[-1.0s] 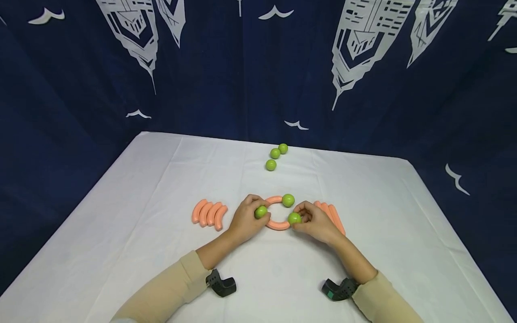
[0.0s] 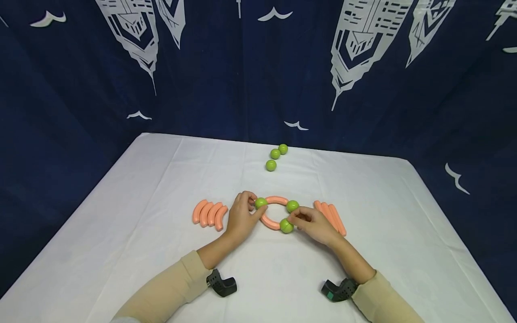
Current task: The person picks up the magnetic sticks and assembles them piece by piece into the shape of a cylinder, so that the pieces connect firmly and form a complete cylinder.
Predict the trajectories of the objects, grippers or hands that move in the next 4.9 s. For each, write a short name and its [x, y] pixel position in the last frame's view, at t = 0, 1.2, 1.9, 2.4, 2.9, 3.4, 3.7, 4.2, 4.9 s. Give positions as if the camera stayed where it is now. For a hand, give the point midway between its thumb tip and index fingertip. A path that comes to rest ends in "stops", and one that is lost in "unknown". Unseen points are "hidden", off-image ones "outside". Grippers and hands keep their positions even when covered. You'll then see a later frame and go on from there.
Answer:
green magnetic ball: [261, 204] [278, 216] [287, 220] [298, 212] [301, 210] [297, 213] stops
green magnetic ball: [292, 207] [297, 247] [287, 258] [276, 233] [275, 228] [269, 227] stops
green magnetic ball: [287, 226] [270, 249] [261, 243] [263, 212] [269, 202] stops
curved pink magnetic stick: [277, 199] [293, 230] [296, 242] [292, 232] [292, 229] [285, 230] stops
curved pink magnetic stick: [269, 223] [265, 235] [272, 222] [281, 206] [285, 201] stops
left hand: [267, 202] [280, 215] [283, 217] [276, 211] [278, 213] [275, 210] [273, 209] [273, 210] [268, 210]
right hand: [294, 219] [294, 216] [290, 222] [302, 214] [303, 208] [301, 214] stops

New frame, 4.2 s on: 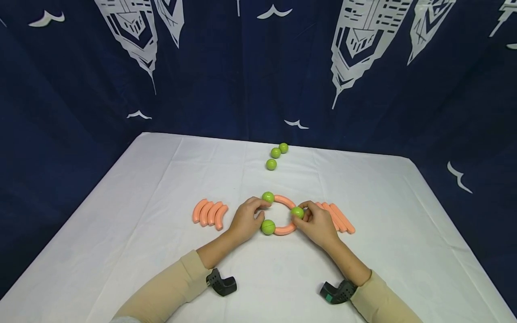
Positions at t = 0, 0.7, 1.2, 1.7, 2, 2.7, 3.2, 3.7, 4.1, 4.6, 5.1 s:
curved pink magnetic stick: [220, 217] [220, 217] [222, 215] [223, 213] [226, 214] [235, 216] [246, 213] [253, 207] stops
left hand: [273, 209] [268, 209] [240, 209] [231, 212] [233, 214] [244, 219] [255, 213] [261, 207] stops

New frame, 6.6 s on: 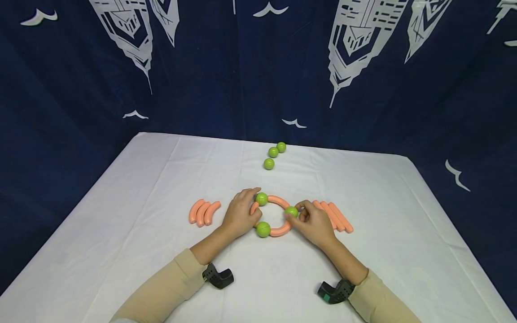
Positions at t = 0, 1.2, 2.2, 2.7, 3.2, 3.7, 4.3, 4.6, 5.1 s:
green magnetic ball: [263, 230] [274, 232] stops
curved pink magnetic stick: [254, 210] [260, 224] stops
straight pink magnetic stick: [342, 217] [342, 217] [342, 217] [339, 213] [342, 216] [338, 215] [318, 219] [309, 218] [290, 214]
right hand: [296, 213] [299, 208] [343, 206] [344, 209] [345, 214] [341, 208] [324, 212] [315, 211] [297, 210]

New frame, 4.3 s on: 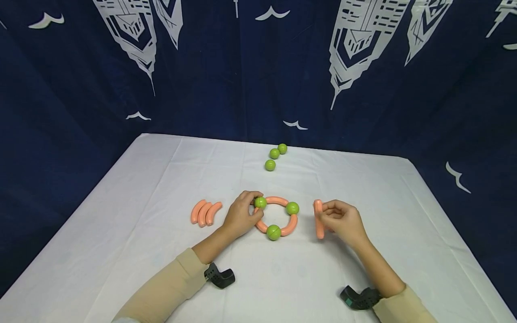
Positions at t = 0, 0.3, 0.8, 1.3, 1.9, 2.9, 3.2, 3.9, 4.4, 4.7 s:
green magnetic ball: [292, 208] [292, 208] [292, 208] hidden hidden [290, 209] [291, 210] [297, 210] [294, 215] [290, 221]
green magnetic ball: [274, 232] [274, 232] [274, 232] [274, 232] [274, 232] [274, 232] [272, 233] [263, 215] [259, 208] [258, 206]
green magnetic ball: [260, 203] [260, 203] [260, 203] [260, 203] [260, 202] [261, 203] [260, 200] [272, 189] [281, 190] [284, 192]
curved pink magnetic stick: [290, 227] [290, 227] [290, 227] [290, 227] [290, 227] [290, 227] [287, 229] [281, 224] [275, 221] [272, 222]
curved pink magnetic stick: [277, 200] [277, 200] [277, 200] [277, 200] [277, 200] [277, 200] [277, 200] [286, 196] [291, 198] [292, 200]
curved pink magnetic stick: [260, 225] [260, 225] [260, 225] [260, 225] [260, 225] [260, 225] [260, 225] [262, 197] [271, 192] [272, 193]
straight pink magnetic stick: [319, 219] [310, 218] [291, 214] [282, 215] [278, 218] [278, 218] [278, 217] [269, 202] [264, 195] [264, 193]
left hand: [267, 203] [267, 203] [267, 203] [267, 203] [267, 202] [269, 203] [284, 225] [274, 216] [270, 204] [269, 202]
right hand: [325, 213] [316, 212] [298, 210] [289, 213] [284, 216] [296, 205] [294, 207] [298, 208] [295, 213] [292, 214]

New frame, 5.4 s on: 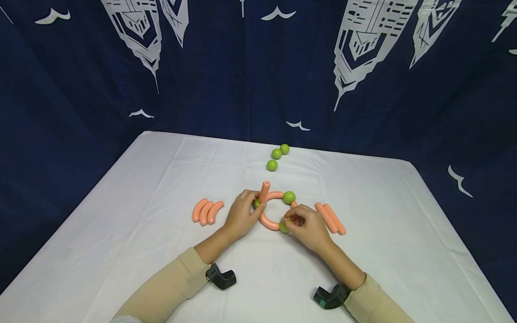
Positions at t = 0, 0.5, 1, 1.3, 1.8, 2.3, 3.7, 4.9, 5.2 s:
green magnetic ball: [285, 227] [279, 232] stops
curved pink magnetic stick: [294, 205] [292, 216] [291, 227] stops
straight pink magnetic stick: [334, 219] [334, 219] [334, 219] [334, 219] [334, 217] [334, 216] [338, 212] [295, 216] [286, 216]
right hand: [289, 220] [284, 226] [280, 229] [283, 226] [315, 218] [337, 210] [341, 209] [301, 215] [291, 215]

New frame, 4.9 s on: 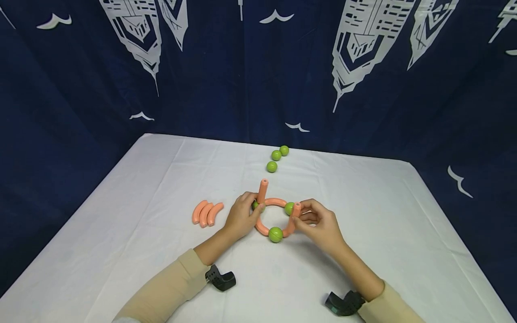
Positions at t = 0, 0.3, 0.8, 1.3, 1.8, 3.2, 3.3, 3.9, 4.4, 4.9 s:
curved pink magnetic stick: [261, 227] [261, 227] [261, 227] [261, 227] [261, 227] [261, 227] [261, 227] [261, 227] [260, 218] [258, 210]
straight pink magnetic stick: [294, 217] [285, 217] [281, 219] [281, 219] [281, 219] [280, 219] [280, 219] [280, 219] [280, 219] [274, 216]
left hand: [269, 202] [269, 201] [269, 201] [269, 202] [269, 201] [268, 200] [267, 198] [277, 226] [286, 232] [280, 228]
right hand: [300, 216] [291, 216] [286, 218] [286, 219] [284, 222] [298, 207] [296, 207] [295, 206] [295, 207] [298, 210]

